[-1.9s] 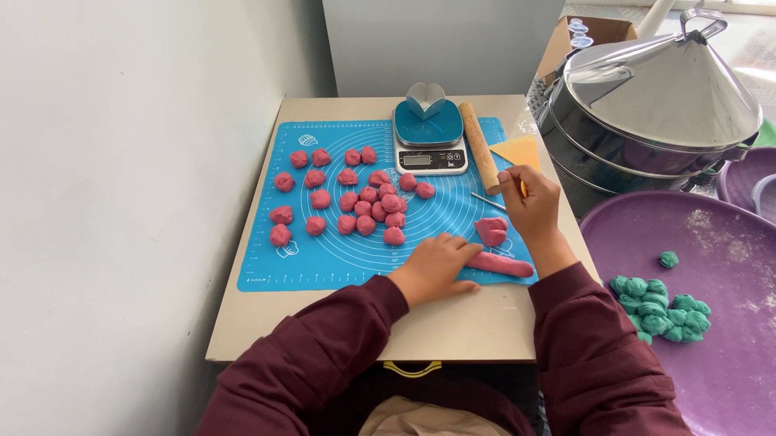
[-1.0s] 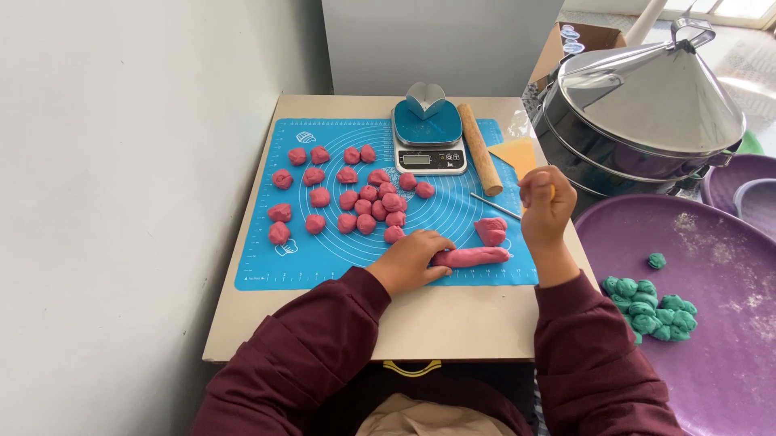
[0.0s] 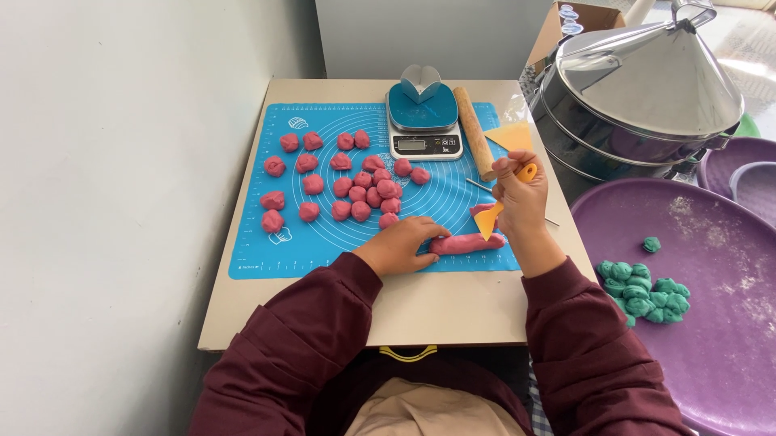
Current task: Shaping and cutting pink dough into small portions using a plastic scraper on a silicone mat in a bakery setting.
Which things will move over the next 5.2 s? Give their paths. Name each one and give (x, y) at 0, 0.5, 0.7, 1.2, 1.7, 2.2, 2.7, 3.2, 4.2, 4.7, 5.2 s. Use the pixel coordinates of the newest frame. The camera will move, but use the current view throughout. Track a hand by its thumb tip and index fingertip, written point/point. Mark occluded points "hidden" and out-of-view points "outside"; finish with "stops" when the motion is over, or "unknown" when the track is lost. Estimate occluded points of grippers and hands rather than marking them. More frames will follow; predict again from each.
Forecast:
small orange plastic scraper: (501, 203) (496, 208) (493, 214) (474, 222) (462, 228) (456, 235) (480, 218) (477, 220) stops
small pink dough ball: hidden hidden hidden hidden (444, 245) (442, 245) (411, 218) (422, 222) (422, 226) (415, 216) (423, 222)
left hand: (437, 259)/(448, 235) (432, 260)/(445, 235) (431, 257)/(441, 240) (431, 253)/(438, 240) (431, 252)/(439, 238) (453, 257)/(443, 241) (423, 202)/(427, 205) (426, 196)/(427, 227) (424, 211)/(436, 228) (408, 204)/(424, 209) (423, 204)/(437, 214)
right hand: (501, 155)/(511, 154) (546, 156)/(513, 171) (553, 169)/(520, 183) (516, 189)/(488, 200) (502, 195)/(473, 207) (494, 193)/(467, 210) (535, 171)/(503, 188) (527, 171)/(495, 190) stops

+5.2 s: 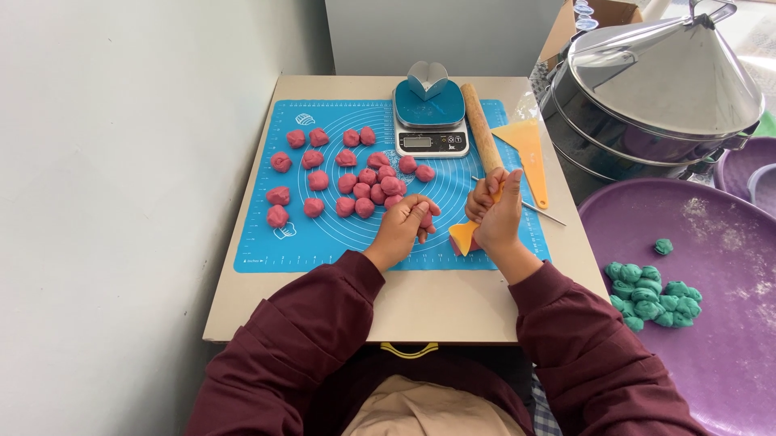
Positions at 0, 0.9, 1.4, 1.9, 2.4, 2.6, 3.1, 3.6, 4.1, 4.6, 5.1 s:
small orange plastic scraper: (475, 223) (474, 222) (474, 222) (474, 223) (474, 223) (475, 223) (473, 222) (474, 223) (473, 222) (474, 223) (490, 211)
small pink dough ball: (424, 219) (426, 226) (415, 211) (417, 211) (408, 204) (405, 206) (413, 217) (414, 207) (416, 194) (418, 208) (418, 208)
left hand: (424, 202)/(438, 211) (435, 209)/(440, 235) (436, 211)/(436, 211) (437, 207)/(438, 209) (429, 206)/(426, 190) (429, 197)/(425, 198) (427, 198)/(434, 208) (420, 210)/(422, 190) (434, 203)/(416, 173) (412, 184)/(403, 157) (469, 255)/(465, 207)
right hand: (523, 171)/(493, 191) (522, 171)/(493, 191) (520, 170)/(493, 190) (517, 169)/(493, 191) (516, 168)/(494, 191) (516, 168)/(493, 191) (514, 169)/(492, 191) (514, 169)/(492, 191) (515, 168)/(493, 192) (516, 169)/(494, 190) (548, 167)/(514, 183)

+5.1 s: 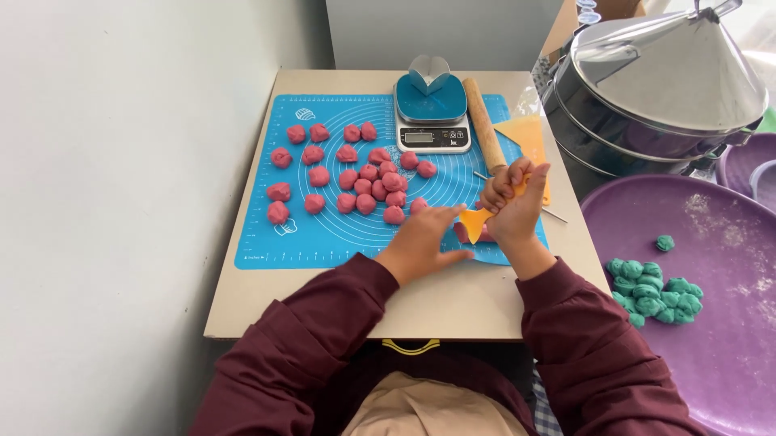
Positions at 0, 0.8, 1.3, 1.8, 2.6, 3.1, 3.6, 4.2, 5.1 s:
small orange plastic scraper: (492, 210) (504, 201) (503, 203) (502, 203) (500, 204) (500, 204) (496, 219) (478, 225) (500, 210)
left hand: (471, 253)/(467, 204) (471, 261)/(463, 219) (473, 245)/(468, 233) (473, 246)/(470, 230) (470, 251)/(468, 230) (467, 247)/(470, 222) (456, 250)/(459, 228) (465, 252)/(462, 224) (471, 232)/(463, 223)
right hand: (552, 164)/(517, 181) (573, 159)/(535, 175) (567, 160)/(534, 176) (563, 162)/(531, 178) (561, 162)/(528, 178) (561, 161)/(529, 179) (550, 173)/(519, 195) (516, 184)/(490, 207) (557, 160)/(527, 182)

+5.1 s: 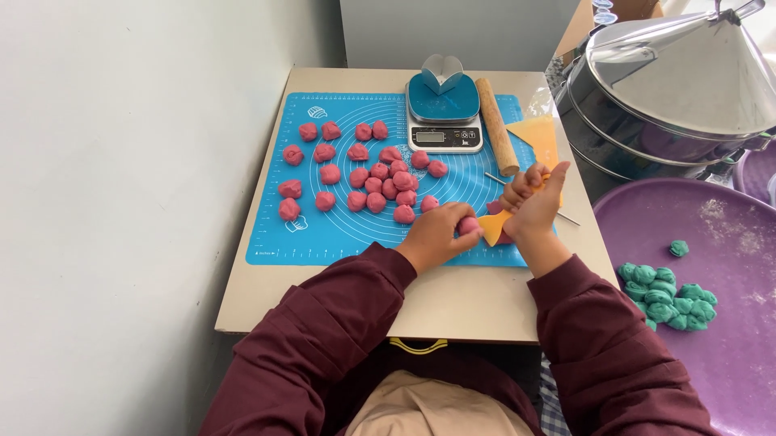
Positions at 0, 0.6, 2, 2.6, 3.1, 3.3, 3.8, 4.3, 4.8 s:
small pink dough ball: (469, 226) (458, 216) (457, 220) (450, 219) (449, 219) (451, 221) (450, 216) (444, 210) (457, 214)
left hand: (480, 233)/(473, 224) (468, 211)/(471, 218) (458, 203)/(467, 223) (467, 209)/(469, 227) (475, 211)/(471, 229) (472, 213)/(465, 232) (465, 218)/(473, 213) (464, 203)/(463, 215) (464, 218)/(475, 197)

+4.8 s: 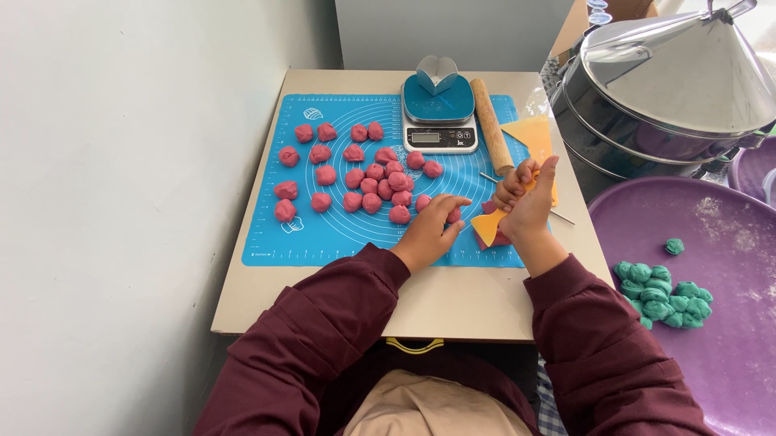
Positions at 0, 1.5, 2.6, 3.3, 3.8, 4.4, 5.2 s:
small orange plastic scraper: (504, 211) (501, 225) (525, 214) (531, 210) (530, 211) (538, 207) (538, 204)
left hand: (459, 219)/(470, 198) (488, 254)/(484, 224) (491, 233)/(491, 225) (495, 232)/(494, 224) (501, 243)/(495, 228) (500, 239)/(490, 234) (502, 232)/(473, 257)
right hand: (558, 159)/(525, 181) (551, 185)/(514, 205) (591, 171)/(551, 189) (600, 165)/(559, 182) (597, 162)/(555, 181) (604, 157)/(563, 175) (602, 157)/(557, 167)

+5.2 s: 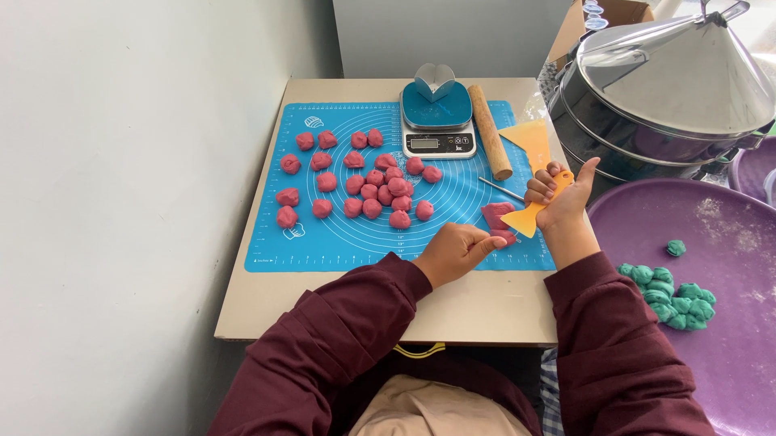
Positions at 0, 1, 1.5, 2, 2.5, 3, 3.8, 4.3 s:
small pink dough ball: (473, 243) (472, 244) (472, 239) (477, 243) (475, 244) (478, 237) (474, 233) (442, 201)
left hand: (501, 234)/(473, 259) (502, 233)/(472, 264) (503, 240)/(497, 237) (501, 245)/(496, 246) (504, 237)/(487, 256) (505, 246)/(501, 232) (484, 231)/(502, 213) (463, 195)/(465, 191)

